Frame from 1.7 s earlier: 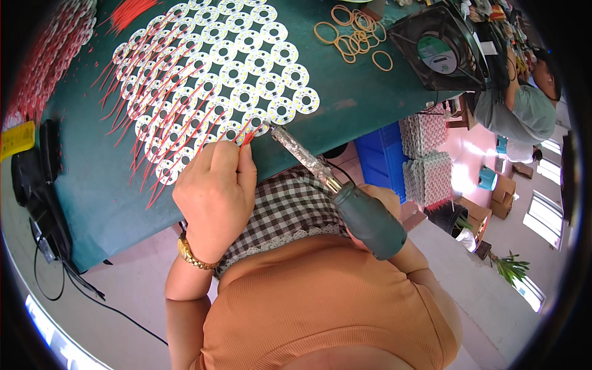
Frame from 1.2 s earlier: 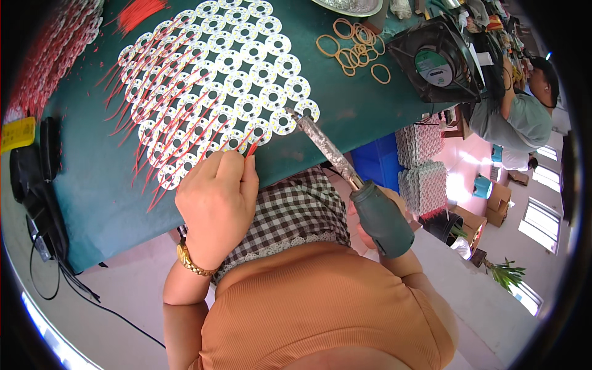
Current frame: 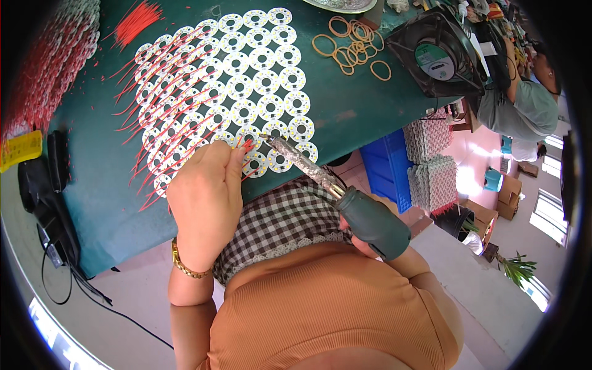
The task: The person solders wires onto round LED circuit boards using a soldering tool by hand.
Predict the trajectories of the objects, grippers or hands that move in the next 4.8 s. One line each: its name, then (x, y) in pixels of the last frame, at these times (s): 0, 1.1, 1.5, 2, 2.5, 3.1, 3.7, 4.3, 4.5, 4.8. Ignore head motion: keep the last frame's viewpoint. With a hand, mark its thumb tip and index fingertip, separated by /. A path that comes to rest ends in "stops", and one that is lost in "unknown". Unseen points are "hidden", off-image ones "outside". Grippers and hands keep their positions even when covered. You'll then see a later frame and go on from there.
dark green soldering gun: (352, 203) (351, 205) (359, 203) (357, 186) (341, 190) (356, 190) (351, 182) (344, 178) (338, 178) (333, 183)
small bunch of red wires: (246, 146) (247, 142) (221, 143) (240, 115) (241, 114) (241, 114) (232, 110) (215, 111) stops
left hand: (239, 147)/(224, 172) (241, 147)/(226, 169) (209, 148)/(209, 160) (236, 122)/(223, 137) (238, 122)/(225, 137) (238, 122)/(225, 137) (226, 116)/(221, 122) (214, 119)/(206, 138) stops
right hand: (333, 231)/(337, 208) (337, 231)/(344, 205) (340, 235)/(342, 208) (337, 220)/(343, 197) (331, 222)/(337, 192) (337, 214)/(341, 188) (336, 204)/(338, 179) (330, 217)/(335, 179) (328, 213)/(328, 182) (323, 215)/(327, 191)

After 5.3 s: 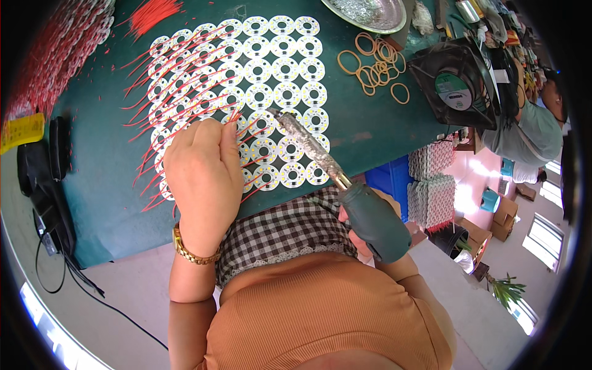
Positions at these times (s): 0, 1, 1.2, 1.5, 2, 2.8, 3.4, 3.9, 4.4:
dark green soldering gun: (355, 198) (367, 185) (365, 182) (358, 179) (348, 184) (369, 172) (349, 167) (341, 173) (403, 137)
small bunch of red wires: (232, 118) (254, 102) (254, 103) (255, 104) (257, 104) (253, 103) (249, 99) (248, 99) (239, 101)
left hand: (231, 125)/(220, 146) (244, 106)/(235, 114) (244, 106)/(233, 117) (247, 107)/(235, 116) (249, 109)/(239, 113) (248, 107)/(235, 113) (243, 102)/(229, 113) (244, 102)/(228, 112) (231, 102)/(214, 115)
right hand: (331, 233)/(339, 195) (350, 207)/(350, 199) (346, 210)/(351, 199) (338, 219)/(346, 188) (337, 216)/(345, 194) (350, 205)/(347, 170) (336, 207)/(338, 180) (323, 214)/(338, 182) (383, 204)/(370, 153)

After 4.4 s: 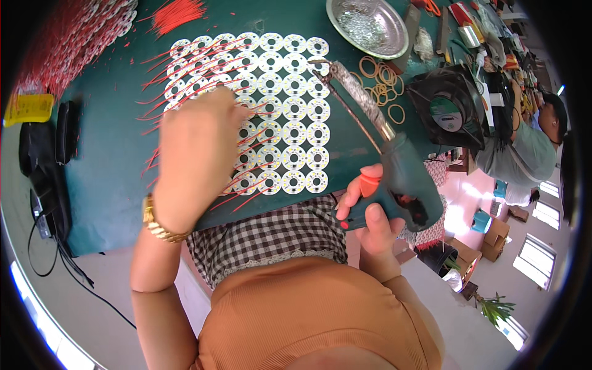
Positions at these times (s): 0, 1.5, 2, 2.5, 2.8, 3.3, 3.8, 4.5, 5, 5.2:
dark green soldering gun: (396, 153) (346, 163) (344, 166) (384, 155) (362, 151) (338, 148) (335, 150) (370, 159) (345, 158) (336, 156)
small bunch of red wires: (251, 108) (264, 89) (267, 90) (264, 91) (240, 61) (258, 78) (260, 78) (259, 76) (264, 87) (263, 87)
left hand: (244, 108)/(227, 118) (257, 90)/(247, 93) (260, 93)/(249, 94) (257, 96)/(244, 96) (235, 66)/(222, 73) (255, 82)/(243, 83) (254, 81)/(244, 83) (250, 83)/(242, 80) (254, 108)/(262, 95) (252, 110)/(263, 95)
right hand: (374, 210)/(365, 166) (327, 208)/(331, 196) (331, 205)/(333, 202) (353, 201)/(358, 168) (338, 202)/(344, 166) (325, 199)/(329, 183) (323, 205)/(327, 188) (340, 207)/(351, 170) (331, 205)/(334, 181) (329, 204)/(334, 189)

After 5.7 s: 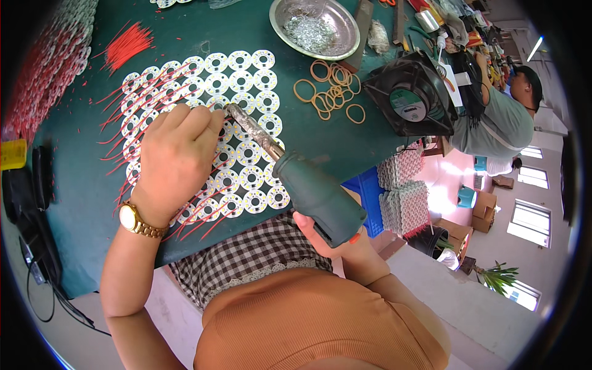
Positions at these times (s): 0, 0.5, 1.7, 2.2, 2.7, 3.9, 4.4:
dark green soldering gun: (292, 170) (324, 169) (317, 182) (304, 184) (305, 185) (311, 185) (311, 185)
panel of round white LED boards: (199, 136) (199, 136) (196, 169) stops
small bunch of red wires: (217, 108) (219, 110) (198, 130) (201, 131) (202, 133) (207, 132) (208, 130)
left hand: (210, 130)/(219, 115) (211, 130)/(220, 116) (205, 125)/(202, 124) (204, 131)/(202, 130) stops
right hand: (295, 218)/(296, 212) (301, 215)/(306, 181) (300, 221)/(301, 191) (296, 226)/(295, 209) (294, 225)/(298, 210) (298, 221)/(302, 193) (297, 222)/(300, 194)

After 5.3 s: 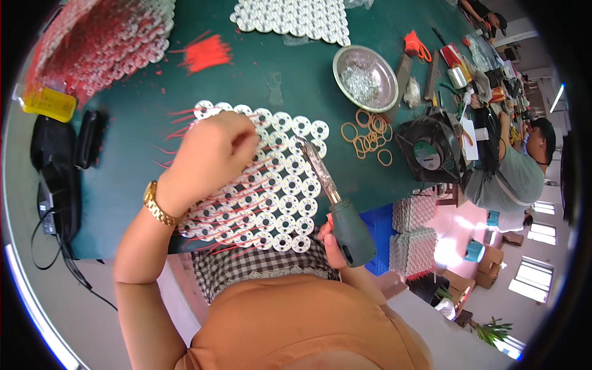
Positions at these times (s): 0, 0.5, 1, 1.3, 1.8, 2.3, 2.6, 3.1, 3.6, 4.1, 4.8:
dark green soldering gun: (342, 213) (333, 207) (330, 215) (329, 217) (342, 208) (327, 205) (325, 203) (330, 205) (361, 199) (349, 194) (335, 197)
small bunch of red wires: hidden hidden (207, 52) (264, 129) (266, 141) (267, 141) (266, 141) (268, 141) (267, 141) (275, 128) (274, 129)
left hand: (245, 134)/(245, 130) (202, 59)/(202, 61) (202, 59)/(202, 55) (253, 125)/(247, 129) (258, 142)/(246, 148) (259, 144)/(245, 151) (257, 142)/(245, 150) (258, 143)/(248, 149) (260, 147)/(245, 152) (265, 129)/(252, 134) (270, 131)/(253, 139)
right hand: (321, 234)/(327, 214) (320, 229)/(323, 212) (318, 229)/(317, 218) (318, 233)/(318, 219) (320, 243)/(326, 210) (312, 239)/(316, 223) (310, 239)/(314, 223) (314, 239)/(317, 227) (339, 232)/(341, 206) (332, 234)/(335, 204) (321, 228)/(325, 217)

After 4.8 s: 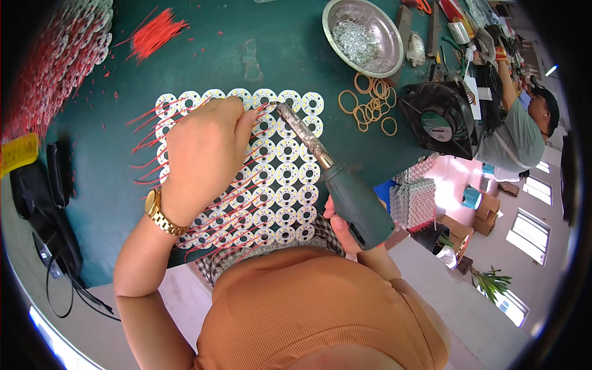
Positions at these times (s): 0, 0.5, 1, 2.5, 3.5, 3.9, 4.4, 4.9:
dark green soldering gun: (338, 178) (346, 176) (351, 162) (368, 155) (357, 173) (346, 186) (343, 186) (388, 182)
small bunch of red wires: (258, 110) (258, 109) (256, 104) (253, 104) (282, 103) stops
left hand: (253, 114)/(233, 127) (255, 113)/(234, 124) (250, 106)/(235, 120) (247, 105)/(230, 116) (279, 106)/(261, 111) stops
right hand: (325, 216)/(327, 200) (326, 217)/(331, 193) (331, 218)/(340, 180) (350, 207)/(346, 177) (352, 224)/(341, 182) (335, 223)/(335, 191) (318, 235)/(332, 203) (365, 236)/(360, 186)

